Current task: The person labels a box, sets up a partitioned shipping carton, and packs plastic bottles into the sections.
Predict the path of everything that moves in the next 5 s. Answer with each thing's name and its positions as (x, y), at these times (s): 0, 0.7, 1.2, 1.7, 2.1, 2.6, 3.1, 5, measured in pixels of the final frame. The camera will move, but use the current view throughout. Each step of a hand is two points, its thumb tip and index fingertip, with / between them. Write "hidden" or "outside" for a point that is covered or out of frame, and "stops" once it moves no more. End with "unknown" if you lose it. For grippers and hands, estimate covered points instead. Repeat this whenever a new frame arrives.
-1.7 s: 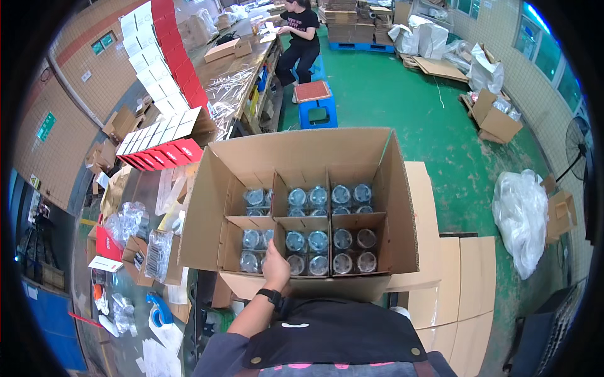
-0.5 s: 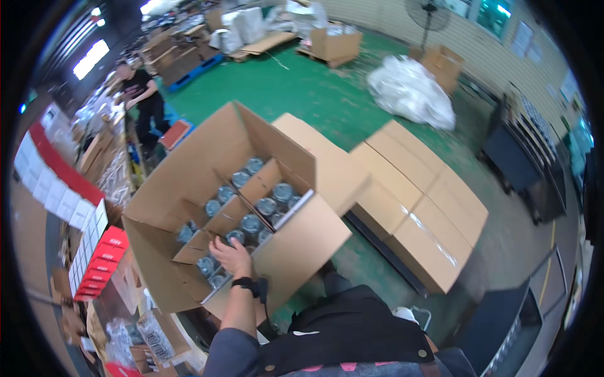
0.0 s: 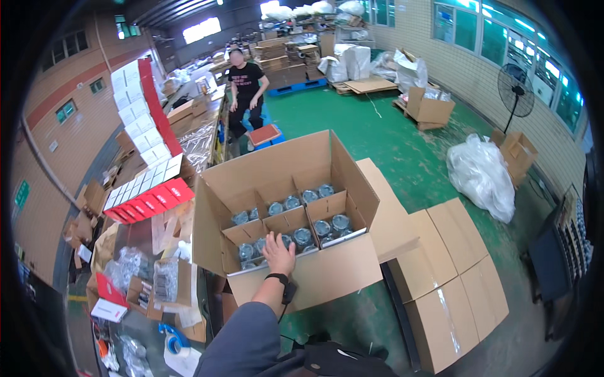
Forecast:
left hand: (293, 247)/(279, 237) (371, 369)/(361, 366) (397, 370)/(391, 365) (407, 375)/(402, 373) (474, 374)/(470, 371) (495, 334)/(491, 332) (513, 280)/(510, 281) (409, 164)/(405, 169)
right hand: (391, 320)/(393, 321) (436, 363)/(434, 362) (439, 364)/(436, 364) outside outside (506, 372)/(503, 374) (551, 298)/(547, 300) (437, 132)/(435, 133)

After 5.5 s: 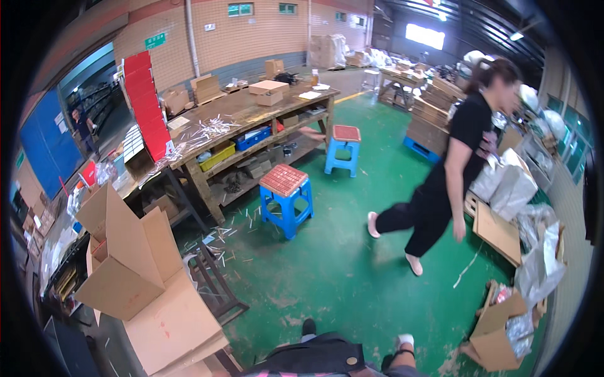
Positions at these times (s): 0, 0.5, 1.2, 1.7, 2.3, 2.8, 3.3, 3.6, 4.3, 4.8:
left hand: (243, 371)/(240, 366) (244, 318)/(246, 322) (335, 358)/(344, 354) outside outside unknown
right hand: (396, 343)/(398, 340) (297, 238)/(300, 239) (256, 231)/(256, 230) outside outside outside unknown

